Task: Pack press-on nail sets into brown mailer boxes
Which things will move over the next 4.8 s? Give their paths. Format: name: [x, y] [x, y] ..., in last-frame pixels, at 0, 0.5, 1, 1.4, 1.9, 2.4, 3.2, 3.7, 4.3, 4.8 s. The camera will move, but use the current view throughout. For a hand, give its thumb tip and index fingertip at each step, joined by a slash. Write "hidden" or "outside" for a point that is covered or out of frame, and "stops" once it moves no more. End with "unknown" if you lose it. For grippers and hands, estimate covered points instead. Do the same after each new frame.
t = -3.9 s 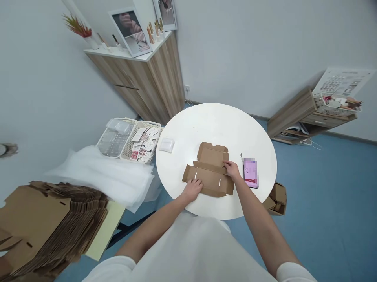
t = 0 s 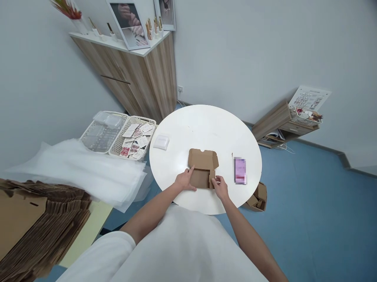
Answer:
brown cardboard mailer box: [203, 169] [205, 171] [209, 168] [208, 166] stops
white foam-wrapped packet: [161, 142] [161, 142] [161, 142] [161, 142] [161, 142] [162, 142] [175, 156] [207, 170] [207, 174] [204, 172]
left hand: [197, 191]/[194, 167] [191, 184]/[191, 175] [194, 179]/[194, 174] [193, 177]/[194, 173] [167, 159]/[163, 154] [159, 146]/[156, 142] [170, 157]/[170, 155] [201, 172]/[200, 169] [200, 177]/[202, 173] [195, 173]/[195, 169]
right hand: [213, 181]/[215, 177] [215, 184]/[217, 182] [221, 181]/[220, 179] [220, 179]/[218, 178] [188, 165]/[189, 162] [168, 145]/[169, 145] [181, 159]/[183, 160] [212, 174]/[213, 172] [212, 180]/[210, 174] [219, 181]/[218, 175]

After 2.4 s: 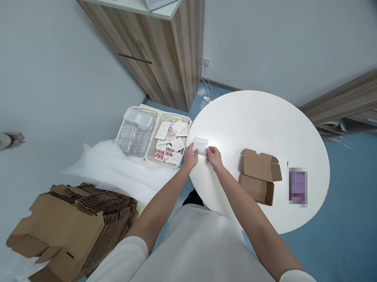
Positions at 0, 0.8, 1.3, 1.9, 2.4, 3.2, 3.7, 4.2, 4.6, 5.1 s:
brown cardboard mailer box: [259, 178] [259, 178] [259, 178] [259, 178] [258, 177] [254, 177] [259, 180] [253, 194] [248, 190] [251, 193]
white foam-wrapped packet: [200, 146] [221, 168] [264, 191] [259, 191] [258, 193] [258, 193] [258, 193] hidden hidden hidden
left hand: [197, 150]/[193, 144] [214, 167]/[210, 162] [252, 188]/[250, 184] [248, 192]/[249, 185] [241, 186]/[240, 180] [237, 157]/[236, 160] [240, 164]/[245, 166] [242, 186]/[236, 180] [235, 188]/[230, 181] [236, 195]/[239, 189]
right hand: [208, 150]/[208, 149] [228, 173]/[229, 172] [268, 195]/[267, 190] [262, 195]/[258, 187] [272, 199]/[268, 188] [288, 173]/[271, 169] [290, 182]/[274, 175] [274, 200]/[268, 191] [263, 199]/[263, 191] [266, 207]/[262, 197]

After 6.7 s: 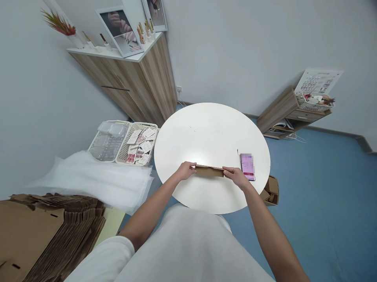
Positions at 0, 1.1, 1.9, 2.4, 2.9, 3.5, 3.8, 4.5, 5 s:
brown cardboard mailer box: [209, 171] [208, 173] [205, 177] [206, 179] [223, 184] [271, 198] [285, 191] [271, 198] [271, 198]
left hand: [195, 172]/[197, 165] [195, 174]/[195, 168] [204, 181]/[198, 172] [200, 185]/[197, 174] [219, 184]/[218, 175] [304, 200]/[293, 187] [313, 200]/[302, 187] [225, 199]/[222, 192] [172, 203]/[170, 196]
right hand: [224, 172]/[222, 168] [221, 177]/[220, 171] [221, 183]/[224, 175] [221, 188]/[223, 178] [245, 193]/[246, 185] [320, 215]/[317, 214] [331, 217]/[329, 215] [250, 195]/[247, 189] [189, 198]/[189, 196]

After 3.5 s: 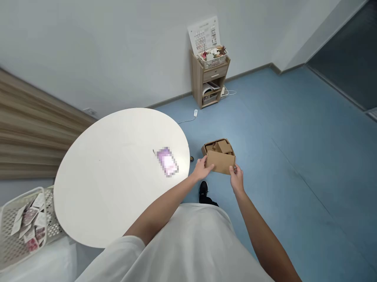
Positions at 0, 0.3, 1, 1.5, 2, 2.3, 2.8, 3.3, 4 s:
brown cardboard mailer box: [220, 162] [227, 150] [220, 162] [220, 162] hidden hidden hidden hidden hidden
left hand: [213, 165]/[208, 156] [221, 159]/[215, 150] [139, 222]/[141, 211] [83, 272]/[88, 259] outside/[44, 281] [6, 276]/[11, 265] [33, 242]/[35, 234] [33, 243]/[35, 233] [19, 247]/[36, 233]
right hand: [231, 167]/[234, 164] [239, 162]/[242, 159] [161, 199]/[164, 191] [95, 254]/[102, 246] [54, 257]/[60, 252] [26, 262]/[32, 257] [29, 254]/[41, 240] [33, 242]/[39, 236] [24, 247]/[31, 241]

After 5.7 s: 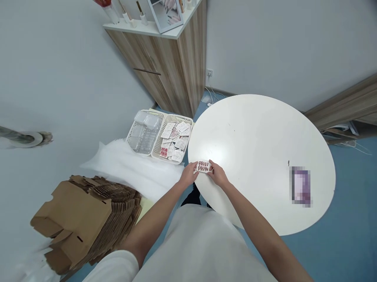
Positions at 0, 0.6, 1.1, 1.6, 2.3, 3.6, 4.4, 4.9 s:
card of dark red press-on nails: [203, 166] [202, 165] [202, 166] [200, 160] [199, 156] stops
left hand: [198, 173]/[199, 163] [198, 174]/[198, 162] [197, 175]/[196, 163] [196, 170]/[195, 157] [196, 165]/[195, 154] [187, 189]/[186, 179] [138, 181]/[139, 172] [132, 145]/[130, 136]
right hand: [209, 174]/[209, 160] [208, 173]/[207, 160] [206, 176]/[209, 165] [203, 170]/[207, 158] [202, 165]/[206, 154] [204, 188]/[203, 183] [150, 173]/[153, 168] [139, 142]/[142, 136]

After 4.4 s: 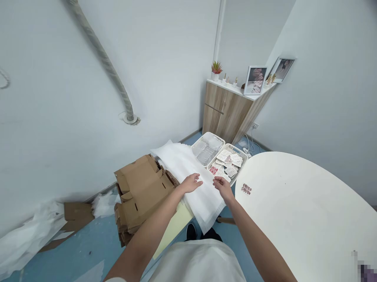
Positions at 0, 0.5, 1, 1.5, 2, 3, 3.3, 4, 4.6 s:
clear plastic case: hidden [201, 147] [201, 146] [204, 148] [218, 183] [315, 262] [324, 270] [335, 281] outside
left hand: [202, 182]/[200, 176] [197, 153]/[197, 146] [197, 151]/[197, 145] [199, 149]/[198, 147] [213, 186]/[208, 175] [309, 263]/[297, 250] outside/[314, 247] outside/[324, 256] outside/[351, 280]
right hand: [215, 181]/[215, 178] [207, 153]/[208, 149] [202, 151]/[205, 147] [206, 155]/[209, 150] [224, 189]/[226, 184] [335, 278]/[329, 272] [342, 281]/outside outside outside

